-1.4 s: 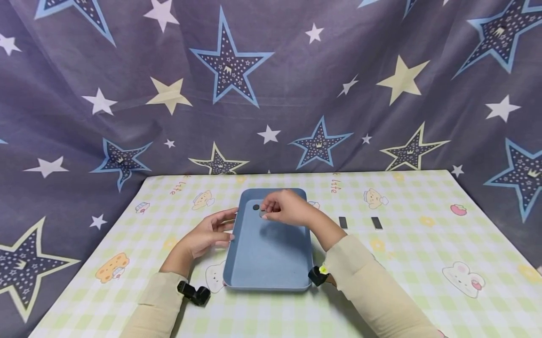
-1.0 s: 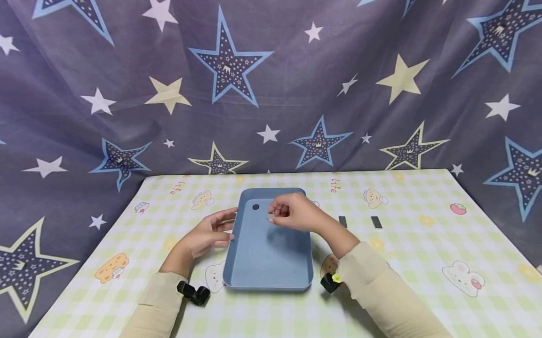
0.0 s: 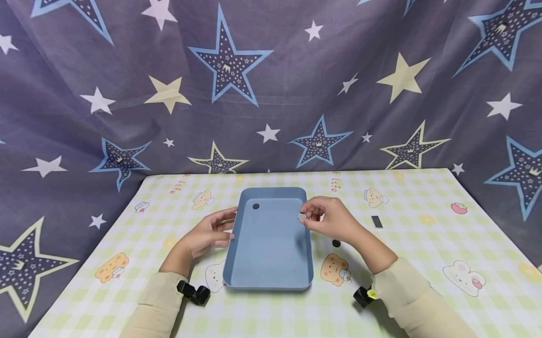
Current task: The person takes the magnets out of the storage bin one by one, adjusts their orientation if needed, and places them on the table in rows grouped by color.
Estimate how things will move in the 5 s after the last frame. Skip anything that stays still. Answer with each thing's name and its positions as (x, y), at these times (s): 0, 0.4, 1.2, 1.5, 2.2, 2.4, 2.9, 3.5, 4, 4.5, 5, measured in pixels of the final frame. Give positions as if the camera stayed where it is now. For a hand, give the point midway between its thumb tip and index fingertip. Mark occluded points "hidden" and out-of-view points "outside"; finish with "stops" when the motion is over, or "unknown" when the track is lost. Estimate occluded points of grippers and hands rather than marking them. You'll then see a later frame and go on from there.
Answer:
round black magnet: (302, 215) (313, 217) (338, 219) (343, 220) (359, 229) (364, 229) (369, 235) (373, 243) stops
right hand: (294, 217) (307, 219) (331, 221) (335, 221) (351, 231) (356, 231) (362, 237) (365, 245) (365, 243) (359, 232) (346, 230)

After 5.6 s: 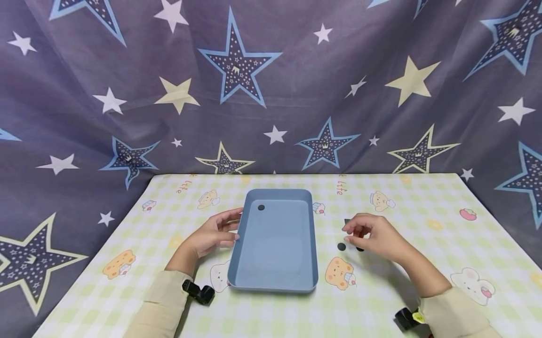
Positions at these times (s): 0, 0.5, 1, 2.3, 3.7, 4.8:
right hand: (337, 235) (323, 230) (305, 224) (271, 200) (255, 207) (257, 213)

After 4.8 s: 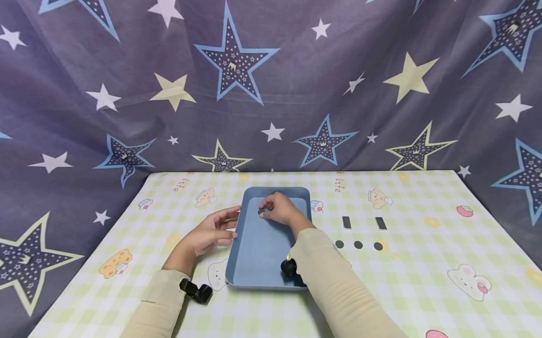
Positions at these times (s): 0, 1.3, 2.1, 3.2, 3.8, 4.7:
round black magnet: (261, 211) (262, 205) (268, 204) (284, 213) (292, 213) (312, 218)
right hand: (254, 212) (254, 206) (261, 206) (276, 214) (284, 214) (302, 219)

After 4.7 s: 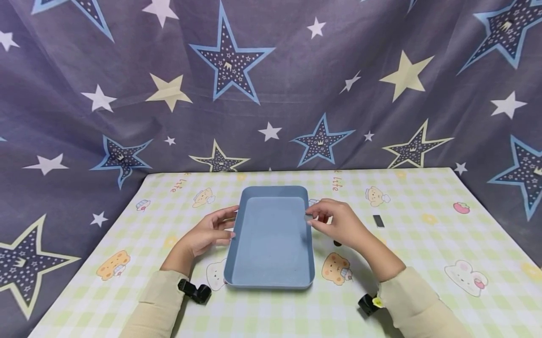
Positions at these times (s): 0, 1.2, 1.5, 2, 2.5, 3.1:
round black magnet: (309, 217) (353, 222) (366, 222) (382, 226) (392, 235) (392, 242)
right hand: (300, 218) (347, 221) (357, 221) (373, 227) (384, 236) (383, 243)

